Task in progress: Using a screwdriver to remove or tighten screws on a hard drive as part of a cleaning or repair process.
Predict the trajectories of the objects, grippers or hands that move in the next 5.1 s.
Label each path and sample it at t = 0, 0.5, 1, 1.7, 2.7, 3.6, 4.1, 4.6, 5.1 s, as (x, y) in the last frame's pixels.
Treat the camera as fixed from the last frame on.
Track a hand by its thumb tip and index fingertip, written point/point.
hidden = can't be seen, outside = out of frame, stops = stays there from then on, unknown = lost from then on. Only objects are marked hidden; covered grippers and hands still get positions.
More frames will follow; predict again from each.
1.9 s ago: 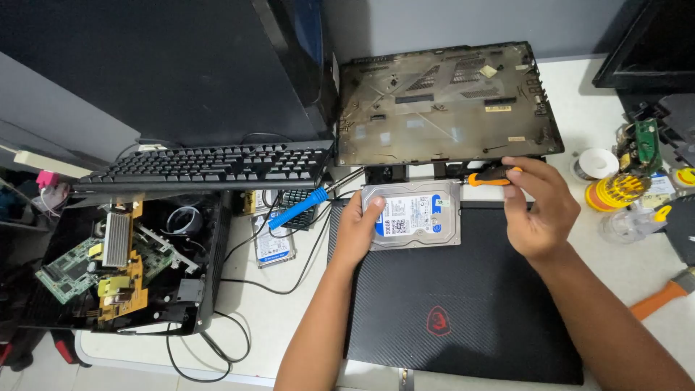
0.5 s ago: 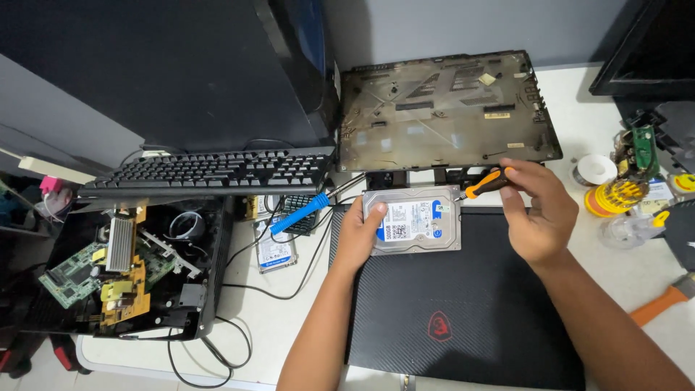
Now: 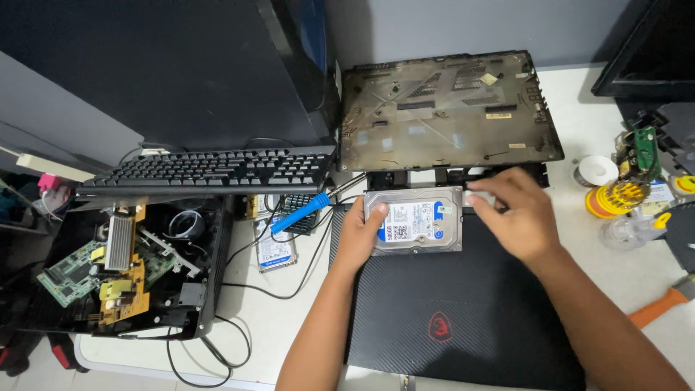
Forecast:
orange and black screwdriver: (500, 203) (497, 199) (493, 194) (500, 188) (495, 186) stops
right hand: (474, 198)/(474, 183) (465, 194)/(466, 190) (478, 199)/(480, 187) (495, 203)/(503, 173) (493, 196)/(500, 170) (500, 187)/(510, 170) (506, 191)/(511, 183) (504, 186)/(515, 179) (508, 187)/(519, 181)

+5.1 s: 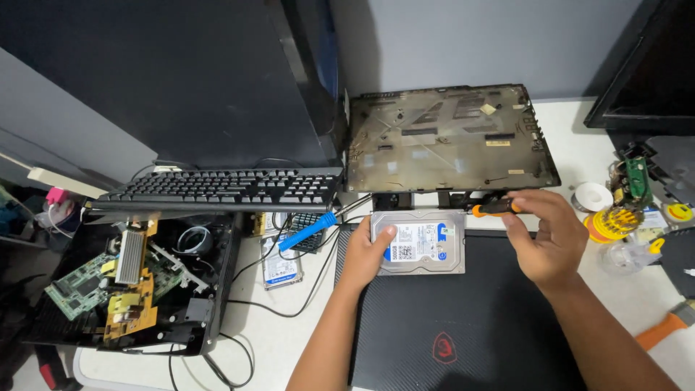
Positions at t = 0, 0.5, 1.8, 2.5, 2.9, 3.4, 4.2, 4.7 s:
orange and black screwdriver: (492, 207) (494, 208) (492, 213) (497, 208) (505, 208) (482, 227) (489, 236) (482, 238)
right hand: (509, 210)/(519, 204) (507, 210)/(522, 208) (489, 227)/(523, 193) (514, 217)/(513, 199) (509, 214)/(494, 195) (466, 218)/(465, 211) (470, 219)/(467, 213) (469, 223)/(471, 217)

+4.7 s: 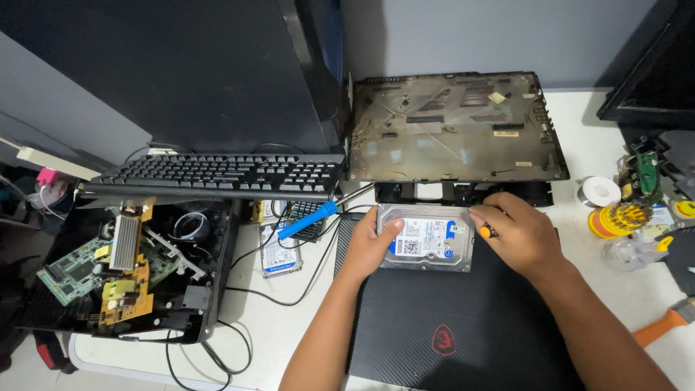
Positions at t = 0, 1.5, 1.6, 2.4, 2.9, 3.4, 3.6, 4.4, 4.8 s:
silver 3.5-inch hard drive with blue label: (426, 238) (418, 227) (419, 226) (416, 222) stops
orange and black screwdriver: (488, 231) (528, 237) (519, 230) (492, 240) (495, 237) (496, 242) (492, 227) (486, 235) (494, 235)
left hand: (404, 222)/(398, 219) (392, 213)/(393, 209) (391, 212)/(393, 209) (388, 208)/(388, 203) (386, 207)/(362, 201) (385, 206)/(363, 200) (378, 209)/(376, 210) (385, 207)/(362, 201) (385, 207)/(364, 200)
right hand: (475, 216)/(477, 210) (511, 234)/(516, 231) (495, 232)/(504, 230) (471, 242)/(482, 242) (474, 239)/(483, 238) (481, 250)/(485, 246) (472, 233)/(482, 207) (486, 235)/(491, 230) (500, 231)/(510, 224)

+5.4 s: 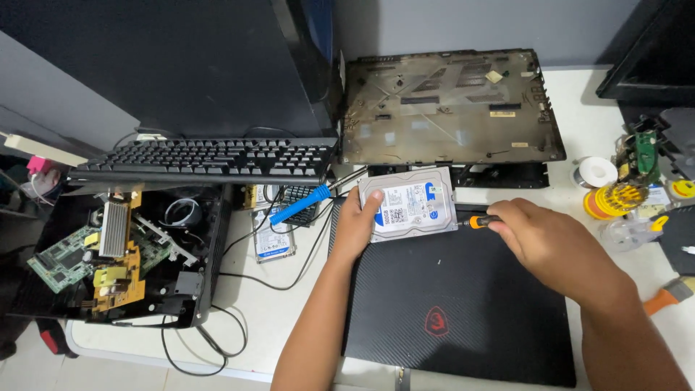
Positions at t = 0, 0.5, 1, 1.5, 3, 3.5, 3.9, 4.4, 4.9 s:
left hand: (378, 192)/(354, 186) (378, 192)/(354, 186) (379, 192)/(356, 184) (379, 194)/(359, 186) (377, 193)/(352, 184) (378, 192)/(376, 190) (380, 194)/(374, 191) (378, 192)/(364, 183) (380, 192)/(377, 189)
right hand: (497, 232)/(496, 213) (497, 239)/(481, 221) (479, 230)/(473, 218) (494, 238)/(491, 230) (502, 232)/(486, 216) (492, 232)/(482, 197) (484, 232)/(468, 217) (488, 217)/(469, 211) (496, 224)/(484, 205)

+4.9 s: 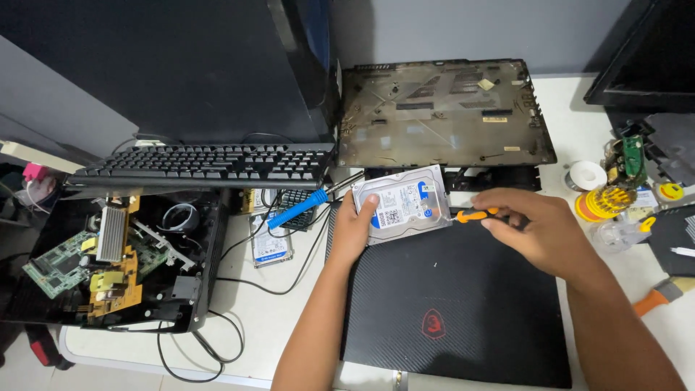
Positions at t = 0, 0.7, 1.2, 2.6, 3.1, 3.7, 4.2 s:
right hand: (489, 225)/(477, 206) (494, 220)/(478, 218) (491, 209)/(484, 194) (476, 215)/(472, 205) (510, 217)/(514, 202) (458, 225)/(454, 221) (454, 222)/(452, 222)

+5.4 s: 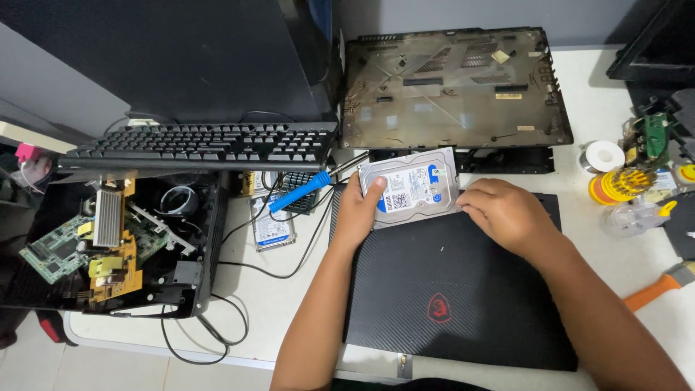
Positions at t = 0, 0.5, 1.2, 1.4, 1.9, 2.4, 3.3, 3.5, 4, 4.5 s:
orange and black screwdriver: hidden hidden hidden hidden hidden hidden (502, 204) (481, 208) (480, 188) (473, 194)
right hand: (466, 208)/(466, 207) (465, 209)/(466, 212) (465, 209)/(464, 206) (464, 209)/(467, 207) (465, 209)/(465, 208) (460, 209)/(469, 210) (493, 212)/(481, 183) (480, 203)/(466, 180) (470, 192)/(479, 184) (460, 197)/(470, 195)

